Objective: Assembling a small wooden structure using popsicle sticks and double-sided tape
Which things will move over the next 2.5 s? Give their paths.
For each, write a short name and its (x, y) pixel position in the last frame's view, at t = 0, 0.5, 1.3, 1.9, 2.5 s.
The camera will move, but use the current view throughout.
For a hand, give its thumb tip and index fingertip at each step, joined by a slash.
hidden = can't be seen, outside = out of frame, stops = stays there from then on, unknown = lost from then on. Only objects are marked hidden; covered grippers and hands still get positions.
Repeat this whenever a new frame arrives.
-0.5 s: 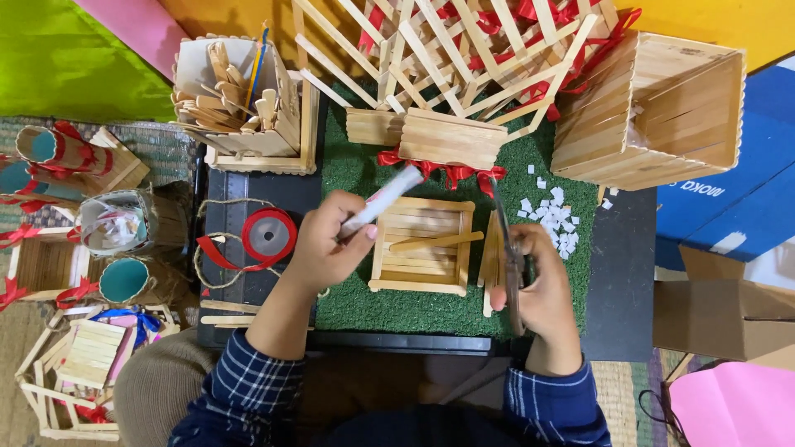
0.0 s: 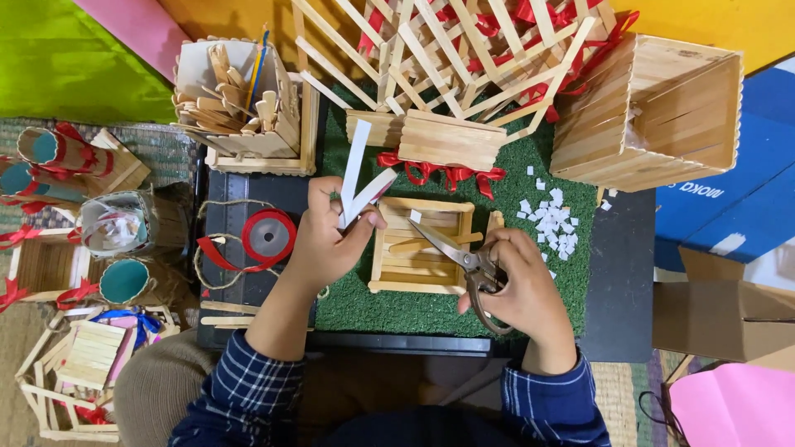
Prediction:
metal scissors: (471, 263) (458, 265) (454, 269) (480, 263) (479, 265)
roll of white double-sided tape: (368, 200) (369, 201) (354, 196) (381, 204) (384, 205)
small white piece of tape: (415, 216) (396, 225) (379, 209) (397, 233) (405, 239)
left hand: (376, 209)/(355, 188) (380, 218)/(342, 135) (367, 206)/(345, 149) (373, 215)/(394, 205) (387, 222)/(409, 213)
right hand: (447, 307)/(485, 266) (448, 300)/(477, 266) (435, 320)/(467, 269) (459, 330)/(475, 256) (461, 332)/(476, 268)

